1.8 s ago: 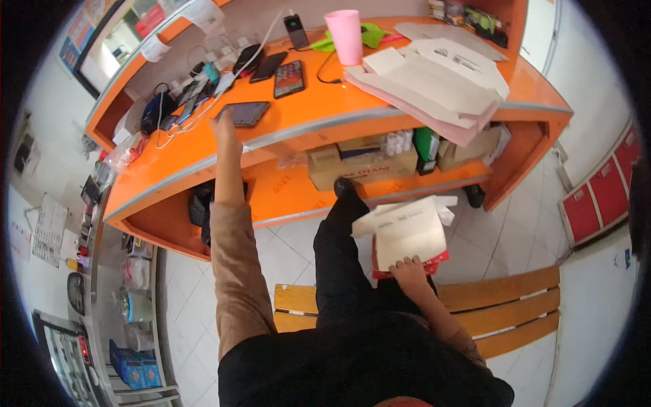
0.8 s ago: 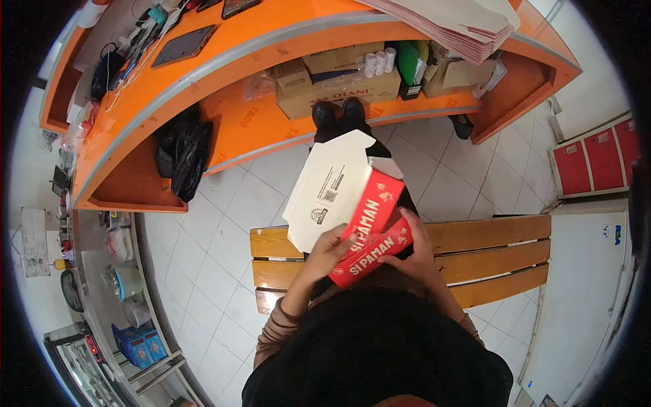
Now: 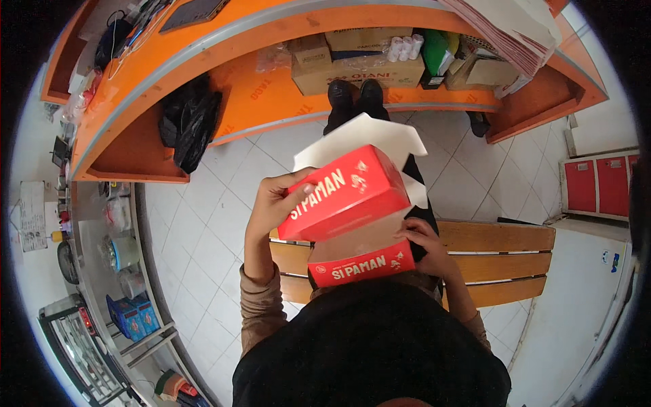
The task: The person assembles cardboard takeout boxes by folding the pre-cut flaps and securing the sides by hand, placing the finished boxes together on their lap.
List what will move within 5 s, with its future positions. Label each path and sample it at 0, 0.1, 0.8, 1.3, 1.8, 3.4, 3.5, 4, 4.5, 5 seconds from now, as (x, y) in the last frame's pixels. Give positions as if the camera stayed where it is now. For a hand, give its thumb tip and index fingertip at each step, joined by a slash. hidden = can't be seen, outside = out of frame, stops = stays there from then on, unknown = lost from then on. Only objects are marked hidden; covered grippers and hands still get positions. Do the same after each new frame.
red Si Paman takeout box: (361, 258) (369, 259) (370, 261) (369, 257) (372, 255) (369, 261) (369, 259) (370, 260) (380, 255) (378, 249)
red Si Paman takeout box: (346, 190) (355, 200) (374, 213) (369, 209) (368, 208) (367, 214) (367, 212) (369, 207) (375, 210) (377, 207)
left hand: (312, 186)/(317, 173) (329, 195)/(335, 180) (370, 222)/(370, 209) (337, 242)/(321, 236) (335, 248)/(322, 245) (413, 223)/(415, 216) (412, 222)/(412, 216) (387, 235)/(398, 206) (323, 238)/(338, 242) (501, 40)/(519, 26)
right hand: (400, 266)/(397, 234) (407, 266)/(406, 233) (388, 280)/(391, 232) (370, 265)/(363, 232) (334, 269)/(318, 250) (392, 244)/(411, 224) (392, 245)/(412, 225) (395, 246)/(411, 215) (411, 237)/(418, 231) (465, 188)/(468, 183)

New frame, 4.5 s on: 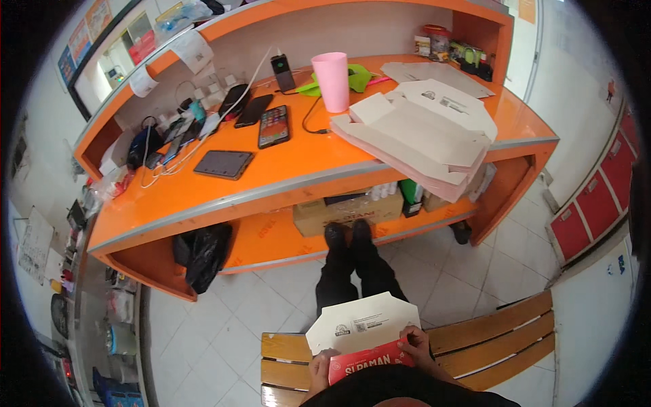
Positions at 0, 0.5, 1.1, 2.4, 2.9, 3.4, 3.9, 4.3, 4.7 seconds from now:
red Si Paman takeout box: (422, 130) (412, 120) (423, 122) (374, 204) (353, 224) (346, 259) (319, 266) (306, 290) (316, 299)
left hand: (322, 355)/(335, 357) (427, 183)/(440, 163) (435, 167)/(436, 155) (326, 285)/(320, 286) (308, 297)/(296, 297) (295, 317)/(289, 320) (318, 337)/(331, 326) (331, 344)/(335, 333) (253, 319)/(257, 304)
right hand: (396, 345)/(401, 339) (425, 298)/(426, 294) (445, 194)/(462, 168) (404, 270)/(404, 261) (342, 284)/(341, 278) (371, 352)/(375, 341) (349, 308)/(355, 289) (335, 337)/(333, 310) (355, 318)/(356, 286)

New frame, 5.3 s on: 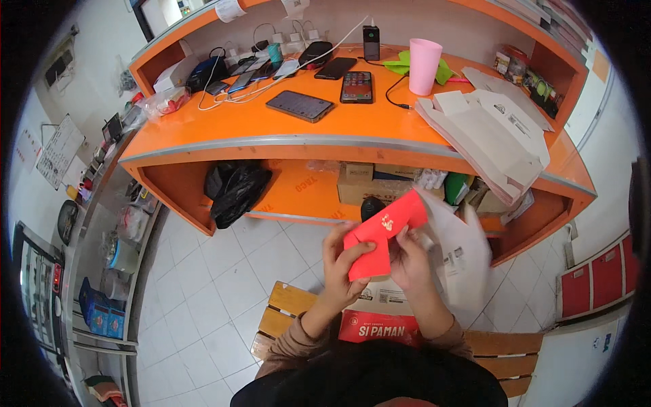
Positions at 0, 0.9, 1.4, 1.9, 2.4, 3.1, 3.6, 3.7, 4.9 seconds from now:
red Si Paman takeout box: (379, 328) (379, 328) (379, 328) (379, 328) (379, 328) (379, 328) (385, 336) (384, 337) (391, 340)
red Si Paman takeout box: (402, 239) (388, 230) (387, 244) (394, 255) (388, 292) (381, 299) (384, 302) (384, 302) (390, 309)
left hand: (376, 280)/(366, 245) (368, 263)/(353, 224) (356, 253)/(362, 219) (386, 281)/(383, 249) (347, 286)/(351, 281) (344, 299)/(346, 306) (349, 329)/(345, 319) (350, 330)/(346, 326) (418, 319)/(423, 314)
right hand: (407, 227)/(394, 211) (387, 243)/(390, 217) (379, 280)/(389, 225) (381, 282)/(396, 218) (423, 292)/(427, 282) (407, 302)/(413, 294) (366, 316)/(348, 305) (365, 318)/(349, 308) (409, 333)/(427, 321)

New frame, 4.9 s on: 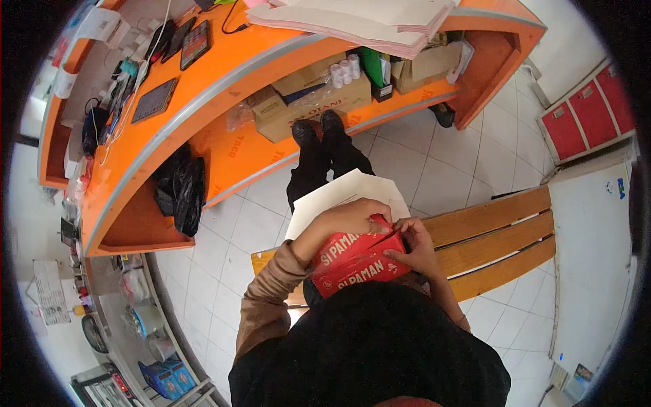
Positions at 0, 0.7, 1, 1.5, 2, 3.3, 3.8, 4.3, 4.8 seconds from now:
red Si Paman takeout box: (361, 275) (355, 275) (352, 270) (357, 268) (341, 278) (502, 198) (491, 194) (485, 193) (521, 2)
red Si Paman takeout box: (351, 236) (348, 237) (345, 224) (348, 223) (344, 223) (531, 161) (520, 161) (514, 159) hidden
red Si Paman takeout box: (366, 15) (366, 15) (366, 15) (366, 15) (366, 15) outside outside outside (123, 11)
left hand: (386, 234)/(391, 224) (326, 277)/(325, 263) (328, 265)/(329, 263) (306, 258)/(321, 258) (321, 265)/(320, 266) (380, 41)/(394, 28) (392, 33)/(404, 27) outside (75, 205)/(76, 192)
right hand: (386, 252)/(400, 231) (388, 244)/(381, 222) (392, 242)/(389, 228) (399, 223)/(390, 227) (359, 265)/(341, 250) (492, 246)/(519, 216) (485, 235)/(512, 207) (485, 232)/(510, 207) unknown

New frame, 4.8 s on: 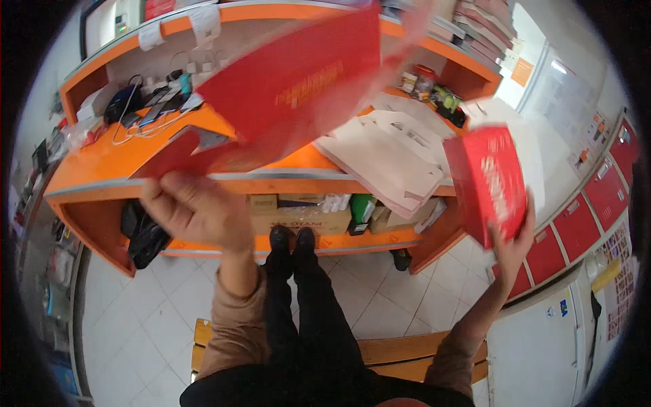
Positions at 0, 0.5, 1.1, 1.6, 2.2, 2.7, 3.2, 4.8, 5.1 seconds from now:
red Si Paman takeout box: (490, 183) (371, 145) hidden hidden hidden hidden hidden hidden hidden
red Si Paman takeout box: (300, 92) (228, 306) (177, 368) (167, 371) (158, 354) (170, 356) (180, 358) (181, 323) (204, 332)
left hand: (170, 175)/(173, 166) (179, 344)/(182, 345) (202, 374)/(195, 376) (169, 388)/(168, 393) (181, 374)/(158, 375) (201, 362)/(188, 355) (180, 366)/(166, 371) (202, 340)/(174, 334) (212, 346)/(190, 330)
right hand: (487, 218)/(523, 191) (348, 179)/(346, 149) (199, 348)/(200, 349) (171, 360)/(172, 359) (173, 349)/(161, 336) (187, 326)/(181, 317) (209, 348)/(194, 335) (193, 322)/(186, 312) (211, 330)/(195, 309)

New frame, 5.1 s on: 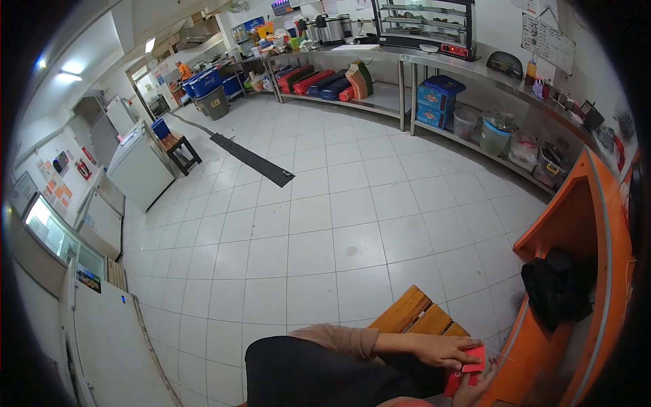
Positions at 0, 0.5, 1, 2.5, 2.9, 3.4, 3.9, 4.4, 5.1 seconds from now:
red Si Paman takeout box: (469, 366) (458, 377) (480, 394) (497, 367) outside outside stops
left hand: (456, 372)/(480, 357) (455, 376)/(465, 367) (448, 404)/(480, 377) (491, 320)/(502, 328) outside outside outside outside/(410, 404) outside
right hand: (464, 368)/(488, 360) (475, 366)/(500, 357) outside outside outside outside outside outside outside

